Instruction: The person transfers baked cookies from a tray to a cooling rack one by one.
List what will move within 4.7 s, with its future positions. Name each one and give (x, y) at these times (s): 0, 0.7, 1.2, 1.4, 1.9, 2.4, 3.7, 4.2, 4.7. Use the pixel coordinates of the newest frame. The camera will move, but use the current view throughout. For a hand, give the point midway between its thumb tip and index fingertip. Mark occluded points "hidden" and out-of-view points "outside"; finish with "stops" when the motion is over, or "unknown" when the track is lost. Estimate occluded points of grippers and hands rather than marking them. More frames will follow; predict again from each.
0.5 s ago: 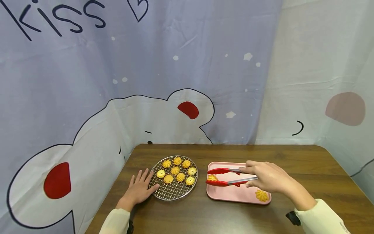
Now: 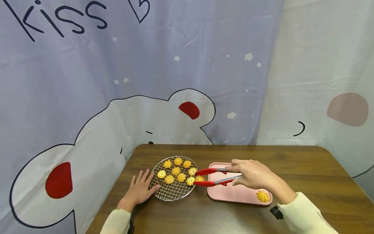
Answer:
red-tipped metal tongs: (219, 176) (198, 179) (189, 180) (186, 180) (184, 180) (190, 178) (233, 180) (249, 183) (266, 189)
yellow swirl cookie: (200, 179) (180, 184) (171, 186) (169, 187) (168, 192) stops
right hand: (225, 178) (203, 178) (193, 179) (191, 178) (189, 178) (195, 177) (238, 180) (255, 185) (272, 191)

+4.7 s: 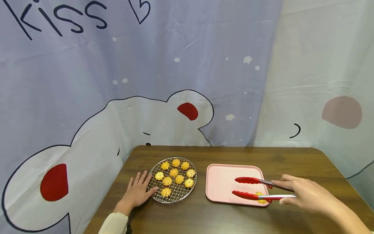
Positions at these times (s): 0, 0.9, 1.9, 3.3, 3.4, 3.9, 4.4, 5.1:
red-tipped metal tongs: (265, 190) (289, 200) hidden (265, 192) (263, 191) (249, 188) (238, 187) (222, 184)
yellow swirl cookie: (261, 198) (261, 198) hidden (241, 192) (238, 191) (225, 189) (216, 190) (201, 188)
right hand: (270, 192) (295, 203) unknown

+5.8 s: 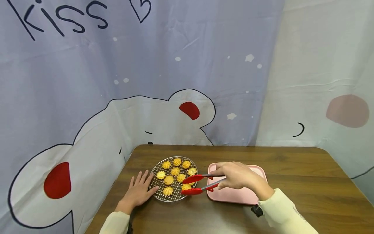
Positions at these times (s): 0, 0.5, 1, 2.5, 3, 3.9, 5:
red-tipped metal tongs: (207, 183) (200, 182) (199, 183) (232, 172) (254, 171) (282, 172) (313, 180)
right hand: (211, 181) (204, 181) (203, 182) (237, 173) (258, 173) (285, 176) (315, 184)

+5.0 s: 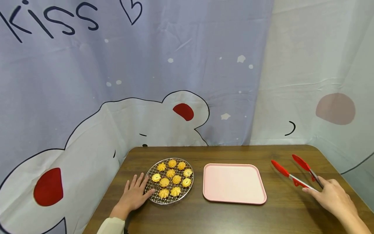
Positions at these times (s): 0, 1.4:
right hand: (307, 180) (306, 187)

